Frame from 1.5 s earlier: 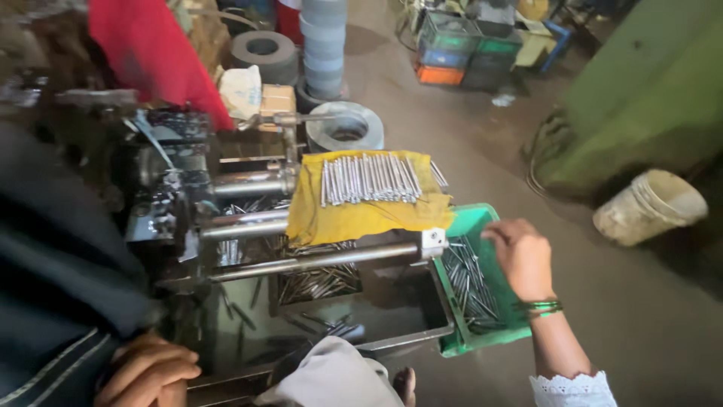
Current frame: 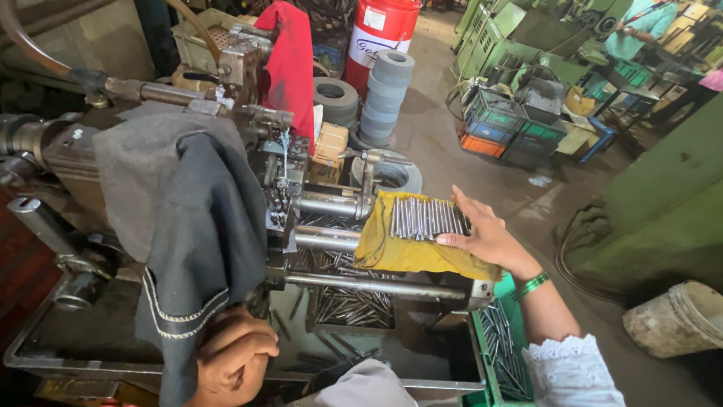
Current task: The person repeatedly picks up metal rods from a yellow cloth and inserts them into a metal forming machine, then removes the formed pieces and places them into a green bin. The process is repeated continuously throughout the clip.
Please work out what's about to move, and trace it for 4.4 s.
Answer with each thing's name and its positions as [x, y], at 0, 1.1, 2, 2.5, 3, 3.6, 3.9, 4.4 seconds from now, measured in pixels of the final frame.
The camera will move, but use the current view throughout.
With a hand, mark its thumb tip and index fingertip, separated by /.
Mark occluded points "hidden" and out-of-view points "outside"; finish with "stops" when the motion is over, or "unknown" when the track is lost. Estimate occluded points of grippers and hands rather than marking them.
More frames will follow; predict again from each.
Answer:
short shiny metal rod: hidden [368, 168] [290, 172] [286, 174] [332, 172] [292, 182] stops
left hand: [264, 340]/[269, 345] [266, 350]/[266, 359] [267, 358]/[265, 361] [265, 361]/[261, 367] [264, 354]/[265, 360] [269, 353]/[269, 361] stops
right hand: [440, 242]/[454, 188] [355, 174]/[362, 157] [289, 170]/[294, 178] [286, 174]/[292, 186] [338, 172]/[331, 179] [306, 183]/[297, 178] [310, 181]/[288, 176] [323, 192]/[293, 182]

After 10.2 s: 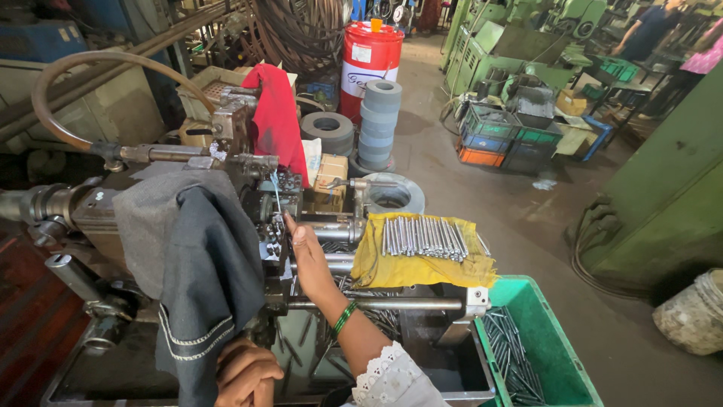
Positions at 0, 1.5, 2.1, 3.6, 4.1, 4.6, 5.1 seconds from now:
short shiny metal rod: hidden hidden hidden hidden hidden [401, 201] [323, 221]
right hand: [298, 230]/[287, 214] [299, 229]/[286, 214] [302, 229]/[290, 215] [446, 226]/[446, 220] [442, 226]/[443, 217] [407, 210]/[407, 198] [326, 212]/[321, 211]

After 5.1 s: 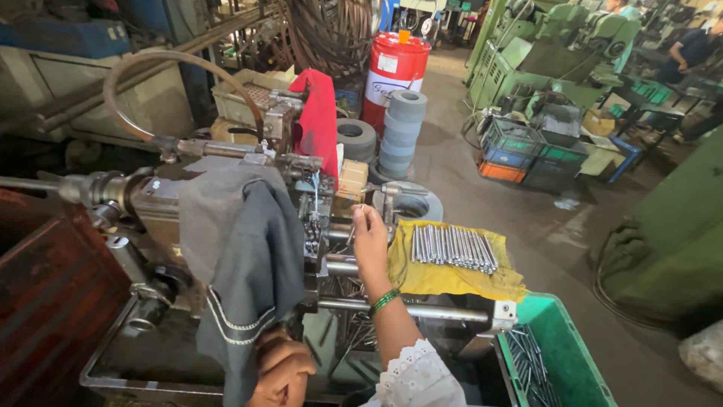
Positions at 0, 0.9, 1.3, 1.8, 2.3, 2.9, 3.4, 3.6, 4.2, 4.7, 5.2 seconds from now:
short shiny metal rod: [354, 222] [340, 214] [338, 213] [329, 214] [316, 208] [329, 214] [330, 212] [325, 213] [323, 211] stops
right hand: [358, 213]/[352, 212] [340, 218]/[340, 221] [337, 219]/[337, 220] [330, 216]/[330, 223] [317, 208]/[322, 222] [345, 211]/[342, 223] [352, 208]/[343, 206] [347, 209]/[339, 208] [337, 214]/[332, 209] [333, 212]/[320, 205] [333, 214]/[323, 209]

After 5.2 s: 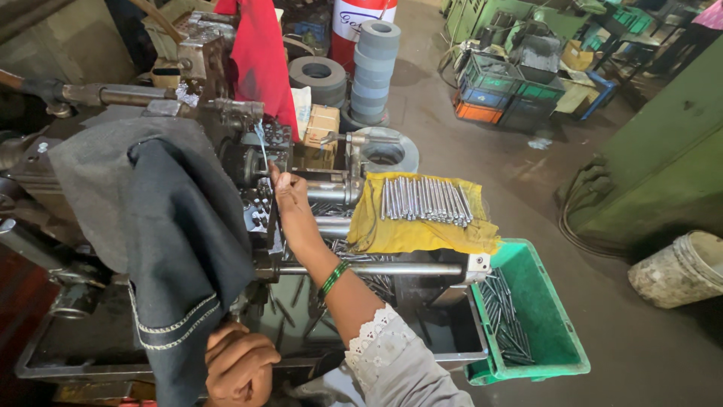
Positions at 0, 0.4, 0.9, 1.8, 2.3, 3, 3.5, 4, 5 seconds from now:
right hand: [283, 176]/[275, 171] [284, 177]/[272, 169] [283, 177]/[273, 169] [281, 180]/[269, 167] [279, 181]/[268, 167] [309, 175]/[308, 153] [462, 175]/[464, 176] [459, 183]/[461, 181] [316, 152]/[314, 162]

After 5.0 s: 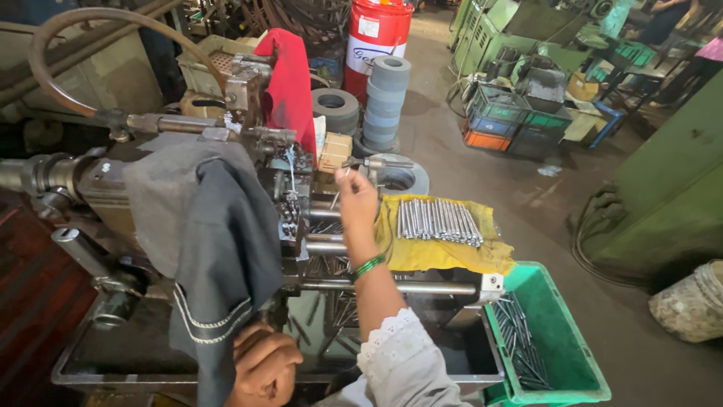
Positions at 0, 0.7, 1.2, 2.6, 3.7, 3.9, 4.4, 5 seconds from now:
short shiny metal rod: [340, 189] [302, 189] [290, 190] stops
right hand: [337, 173]/[335, 182] [306, 187]/[308, 193] stops

